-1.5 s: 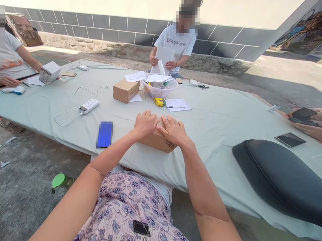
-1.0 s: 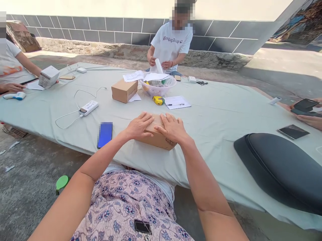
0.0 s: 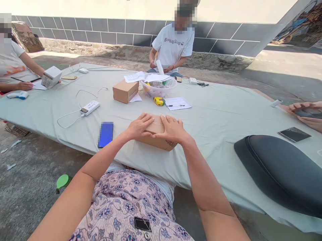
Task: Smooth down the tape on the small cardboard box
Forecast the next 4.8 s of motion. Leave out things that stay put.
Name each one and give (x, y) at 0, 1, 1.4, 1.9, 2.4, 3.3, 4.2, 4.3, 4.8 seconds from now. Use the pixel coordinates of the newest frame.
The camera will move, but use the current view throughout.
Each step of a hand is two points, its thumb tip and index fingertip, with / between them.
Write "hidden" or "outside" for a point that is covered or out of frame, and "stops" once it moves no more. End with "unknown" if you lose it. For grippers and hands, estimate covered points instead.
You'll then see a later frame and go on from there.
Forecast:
small taped cardboard box: (157, 134) (155, 127) (157, 126) (161, 127) (161, 125) (155, 123) (151, 124) (152, 124) (150, 119)
left hand: (153, 136)/(154, 120) (145, 132)/(144, 117) (144, 132)/(143, 117) (144, 137)/(144, 126) (145, 142)/(144, 130) (143, 140)/(143, 134) (146, 144)/(146, 145) (147, 145)/(146, 145) (143, 146)/(144, 147)
right hand: (150, 133)/(159, 116) (172, 142)/(172, 137) (165, 143)/(166, 139) (163, 145)/(169, 135) (157, 145)/(163, 138) (161, 147)/(167, 136) (165, 146)/(171, 139) (165, 147)/(171, 140) (166, 141)/(167, 133)

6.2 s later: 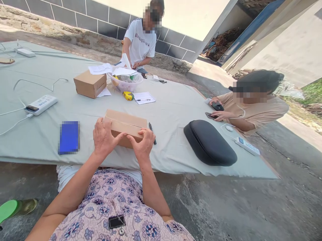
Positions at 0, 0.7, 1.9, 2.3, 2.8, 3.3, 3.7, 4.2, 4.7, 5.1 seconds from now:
small taped cardboard box: (125, 129) (126, 129) (124, 129) (124, 128) (123, 129) (118, 127) (111, 122) (110, 122) (132, 126) (131, 127)
left hand: (125, 132)/(111, 122) (126, 132)/(118, 122) (128, 142)/(132, 128) (128, 141)/(132, 128) (127, 140)/(131, 129) (122, 136)/(123, 126) (117, 130)/(114, 118) (122, 132)/(109, 120) (122, 134)/(114, 130) (122, 132)/(111, 118)
right hand: (128, 135)/(138, 134) (144, 136)/(139, 134) (143, 125)/(143, 119) (144, 120)/(143, 122) unknown

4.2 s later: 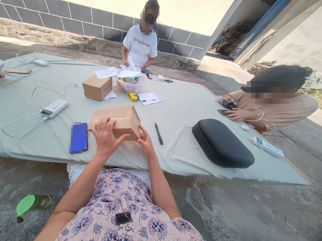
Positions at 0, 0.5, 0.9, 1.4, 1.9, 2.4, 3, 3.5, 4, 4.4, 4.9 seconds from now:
small taped cardboard box: (116, 123) (137, 127) (136, 128) (135, 126) (133, 129) (127, 126) (130, 129) (132, 124) (130, 125) (127, 123) (139, 132)
left hand: (128, 133)/(115, 121) (128, 134)/(120, 131) (127, 132)/(117, 119) (125, 132)/(115, 120) (126, 131)/(116, 120) (115, 126)/(109, 115) (135, 151)/(126, 125) (120, 134)/(125, 127) (124, 135)/(120, 122) (132, 140)/(120, 123) (132, 149)/(134, 132)
right hand: (136, 139)/(138, 125) (148, 139)/(151, 127) (146, 138)/(148, 128) (142, 141)/(147, 129) (143, 140)/(145, 129) (132, 145)/(131, 137) (142, 140)/(155, 126) (150, 137)/(150, 136) (142, 143)/(142, 134) (133, 147)/(130, 138) (141, 151)/(166, 125)

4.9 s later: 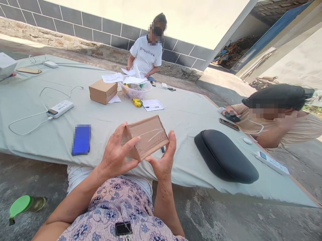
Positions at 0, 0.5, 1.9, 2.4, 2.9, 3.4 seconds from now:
small taped cardboard box: (144, 139) (146, 143) (142, 125) (134, 132) stops
left hand: (135, 154)/(139, 138) (132, 160)/(135, 139) (116, 129)/(114, 127) (118, 132)/(113, 126) (131, 138)/(118, 124) (125, 136)/(118, 125)
right hand: (145, 158)/(171, 133) (177, 156)/(172, 137) (154, 146)/(165, 134) (143, 142)/(152, 135) (131, 137)/(147, 126) (136, 137)/(148, 127)

